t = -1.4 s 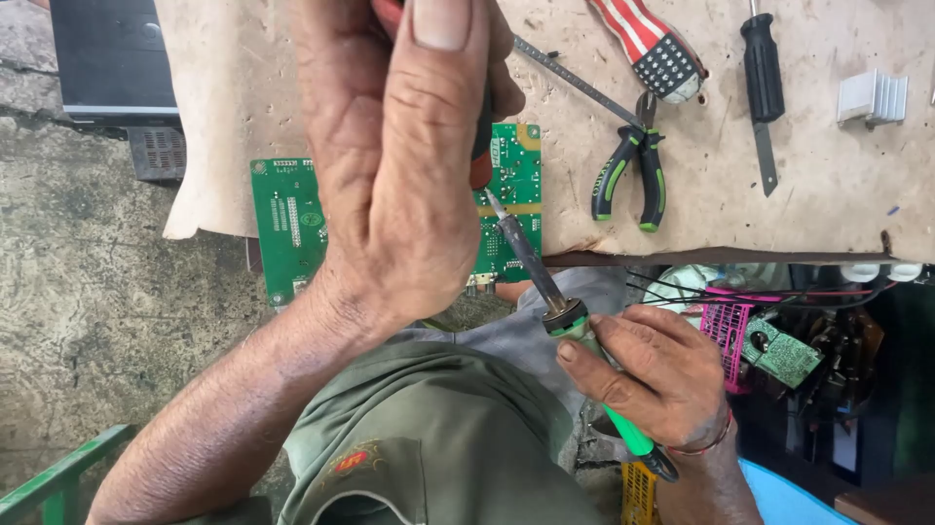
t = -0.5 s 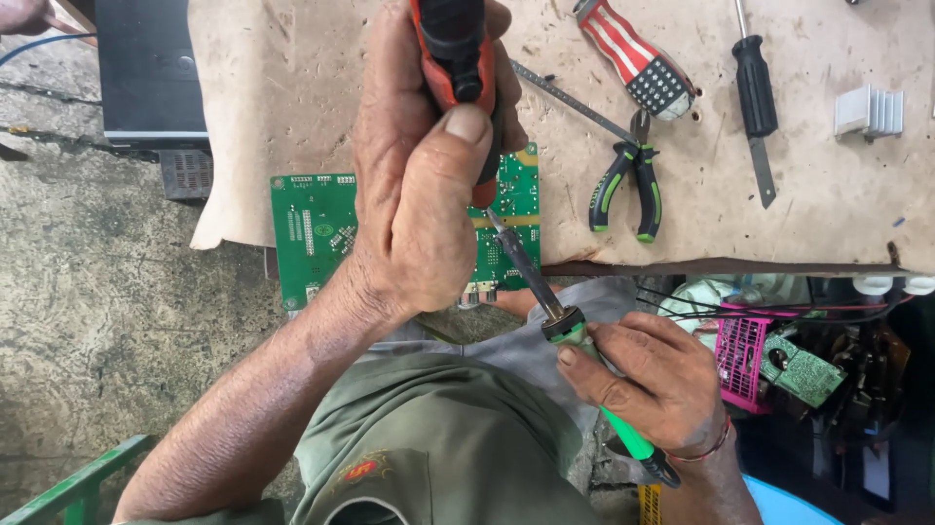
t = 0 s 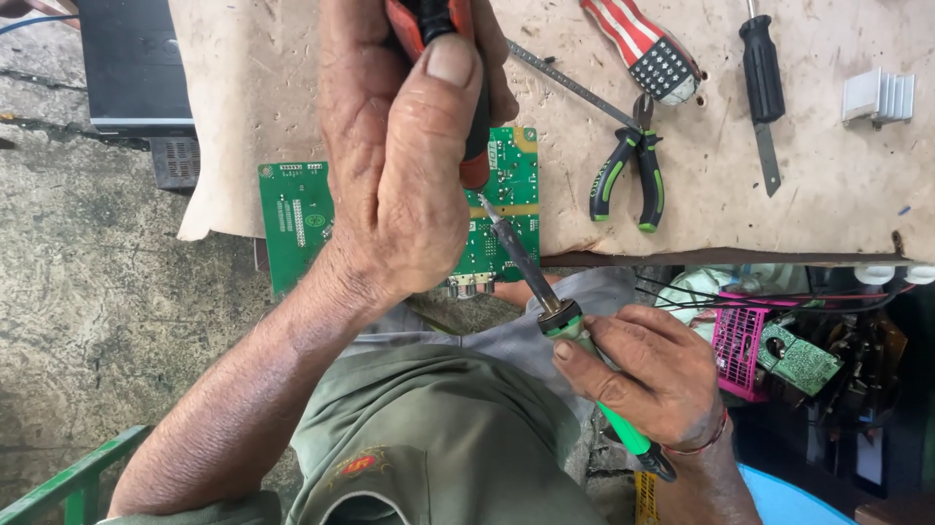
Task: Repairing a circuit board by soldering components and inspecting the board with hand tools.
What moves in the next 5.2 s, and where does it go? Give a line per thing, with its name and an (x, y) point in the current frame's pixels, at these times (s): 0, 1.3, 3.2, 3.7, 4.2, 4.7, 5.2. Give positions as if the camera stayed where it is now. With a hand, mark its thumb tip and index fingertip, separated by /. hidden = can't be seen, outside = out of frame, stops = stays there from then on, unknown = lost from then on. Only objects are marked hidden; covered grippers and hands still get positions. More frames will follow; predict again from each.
green-handled soldering iron: (564, 324) (571, 320) (563, 316) (567, 322) (571, 324) (572, 327) (585, 327)
red and black desoldering pump: (450, 51) (411, 71) (282, 27) (444, 177) (469, 185) (377, 31) (297, 101)
left hand: (449, 47)/(462, 23) outside/(380, 15) outside (440, 182)/(420, 192) (456, 200)/(439, 193) (392, 54)/(346, 73) (360, 98)/(297, 109)
right hand: (575, 349)/(562, 343) (568, 355)/(571, 343) (549, 352)/(559, 337) (559, 366)/(574, 343) (559, 365)/(575, 345) (562, 376)/(579, 347) (572, 376)/(591, 350)

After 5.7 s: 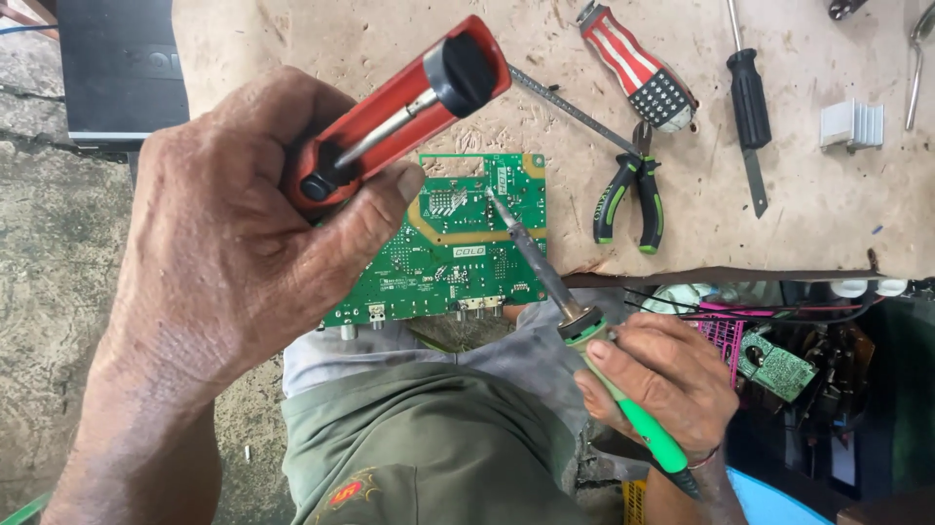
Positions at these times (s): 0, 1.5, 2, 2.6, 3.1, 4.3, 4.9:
green-handled soldering iron: (586, 331) (607, 307) (627, 298) (641, 343) (639, 352) (568, 339) (564, 339)
red and black desoldering pump: (339, 163) (274, 121) (332, 91) (423, 117) (261, 66) (402, 117) (422, 106)
left hand: (398, 172)/(353, 169) (362, 33)/(353, 37) (373, 8)/(373, 6) unknown
right hand: (578, 373)/(596, 348) (593, 354)/(622, 331) (603, 348)/(635, 319) (631, 383)/(658, 356) (633, 389)/(659, 364) (557, 378)/(582, 355) (550, 382)/(571, 359)

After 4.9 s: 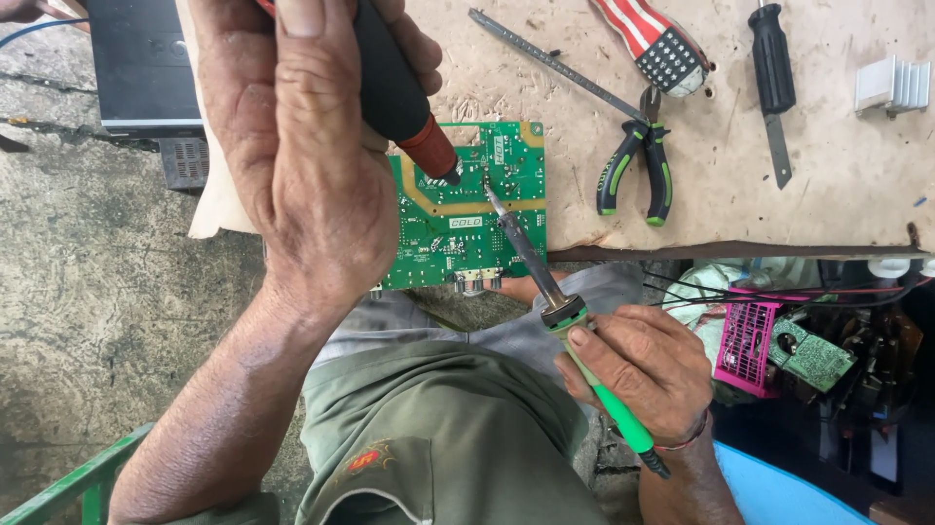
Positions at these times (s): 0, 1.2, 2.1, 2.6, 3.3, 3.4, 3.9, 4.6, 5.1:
green-handled soldering iron: (567, 316) (565, 318) (565, 319) (565, 317) (564, 317) (564, 317) (565, 318) (572, 328) (582, 330)
red and black desoldering pump: (380, 61) (439, 71) (441, 63) (456, 65) (464, 66) (468, 65) (478, 65) (481, 73) (378, 154)
left hand: outside (375, 11)/(422, 34) (408, 42)/(447, 18) (423, 42)/(456, 33) (436, 44)/(470, 27) (439, 44)/(472, 28) (448, 42)/(480, 23) (475, 82)/(500, 24) unknown
right hand: (553, 360)/(573, 336) (552, 358)/(567, 340) (555, 353)/(568, 337) (554, 355)/(566, 338) (578, 350)/(558, 339) (580, 350)/(557, 340) (579, 354)/(558, 342) (581, 361)/(568, 350) (574, 360)/(579, 354)

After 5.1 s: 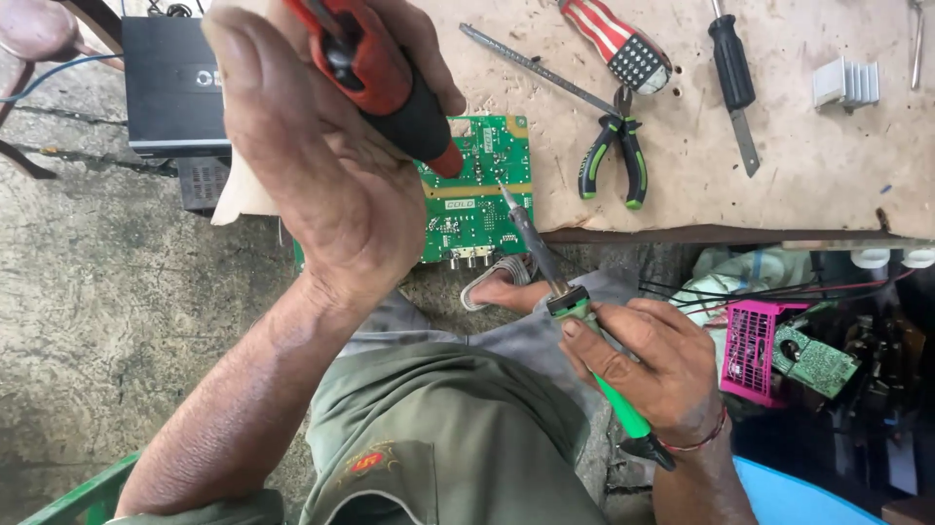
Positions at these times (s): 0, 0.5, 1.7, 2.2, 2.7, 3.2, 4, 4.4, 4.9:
green-handled soldering iron: (571, 306) (569, 299) (555, 294) (557, 294) (554, 293) (567, 293) (575, 287) (568, 291) (564, 288)
red and black desoldering pump: (380, 80) (355, 79) (352, 53) (369, 53) (385, 53) (412, 53) (419, 33) (424, 36) (438, 33)
left hand: (233, 32)/(393, 54) (284, 16)/(410, 85) (294, 31)/(345, 31) (316, 38)/(363, 27) (335, 30)/(390, 24) (361, 29)/(418, 21) (424, 44)/(439, 11) (437, 48)/(446, 26) (457, 40)/(463, 10)
right hand: (566, 338)/(568, 325) (561, 335)/(566, 317) (571, 318)/(547, 314) (571, 322)/(547, 316) (567, 321)/(543, 314) (564, 336)/(582, 303) (574, 325)/(602, 292) (565, 338)/(582, 304) (565, 329)/(561, 305)

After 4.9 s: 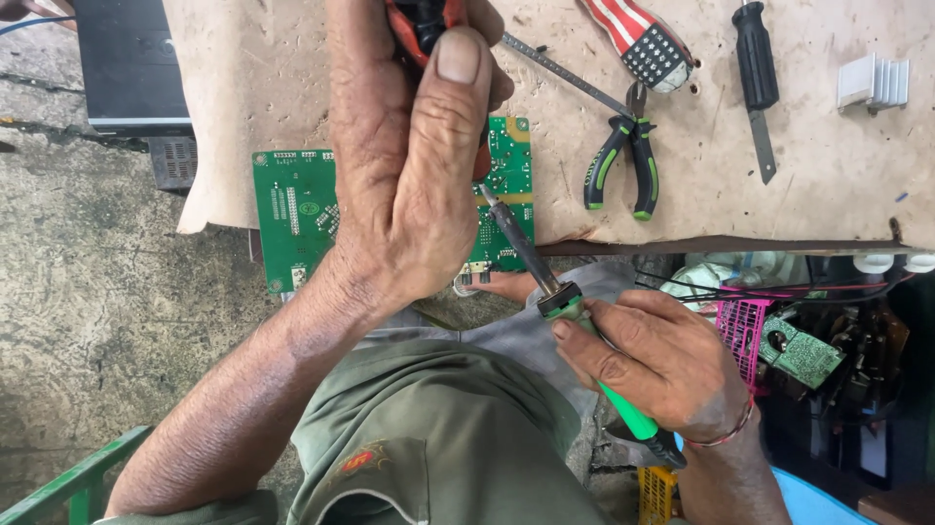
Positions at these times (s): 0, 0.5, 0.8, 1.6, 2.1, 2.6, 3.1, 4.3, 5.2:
green-handled soldering iron: (564, 305) (562, 304) (564, 303) (620, 313) (659, 303) (686, 333) (646, 332) (611, 300) (587, 296)
red and black desoldering pump: (430, 36) (444, 35) (446, 40) (227, 80) (172, 112) (252, 190) (255, 207) (295, 73) (329, 68)
left hand: (453, 49)/(462, 6) (449, 57)/(465, 6) (462, 65)/(477, 26) unknown
right hand: (563, 347)/(561, 325) (562, 345)/(561, 322) (564, 345)/(563, 323) (602, 356)/(624, 334) (656, 349)/(677, 319) (698, 365)/(665, 358) (672, 390)/(670, 355) (614, 341)/(652, 318) (591, 341)/(630, 311)

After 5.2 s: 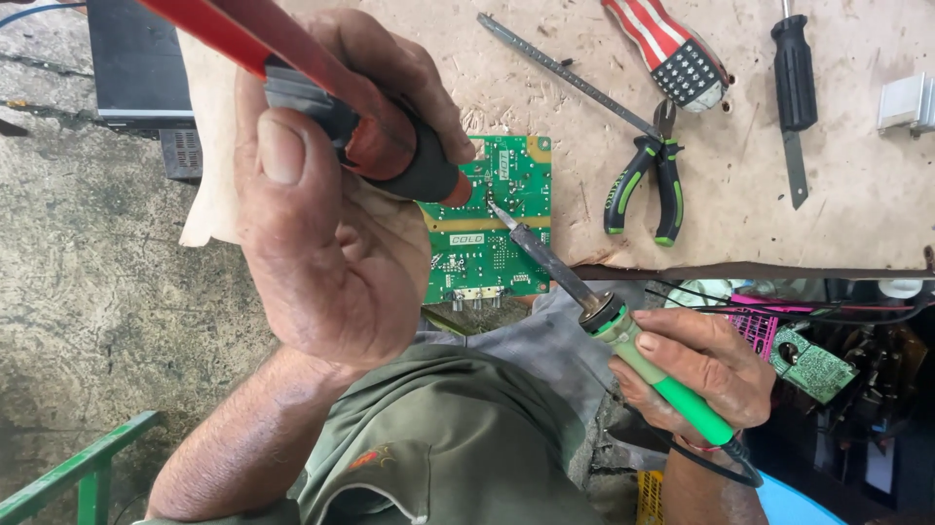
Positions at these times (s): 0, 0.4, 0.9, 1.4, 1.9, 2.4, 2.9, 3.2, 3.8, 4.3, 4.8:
green-handled soldering iron: (606, 319) (607, 318) (605, 318) (609, 317) (606, 318) (607, 318) (606, 318) (611, 316) (625, 324) (611, 316) (609, 314)
red and black desoldering pump: (365, 131) (406, 124) (435, 114) (445, 113) (436, 113) (447, 108) (452, 106) (489, 125) (182, 175) (226, 116) (241, 117)
left hand: (283, 125)/(386, 111) (379, 144)/(418, 79) (460, 159)/(464, 70) (470, 154)/(477, 44) (463, 159)/(471, 39) (477, 153)/(482, 32) (473, 148)/(480, 22) (514, 155)/(519, 94) (255, 116)/(267, 56) (156, 187)/(192, 129) (187, 169)/(236, 121)
right hand: (608, 365)/(652, 339) (607, 365)/(653, 338) (607, 366)/(650, 340) (610, 359)/(652, 339) (606, 367)/(652, 338) (605, 362)/(652, 338) (605, 363)/(652, 335) (613, 359)/(653, 340) (624, 369)/(664, 353) (613, 361)/(651, 345) (606, 364)/(646, 342)

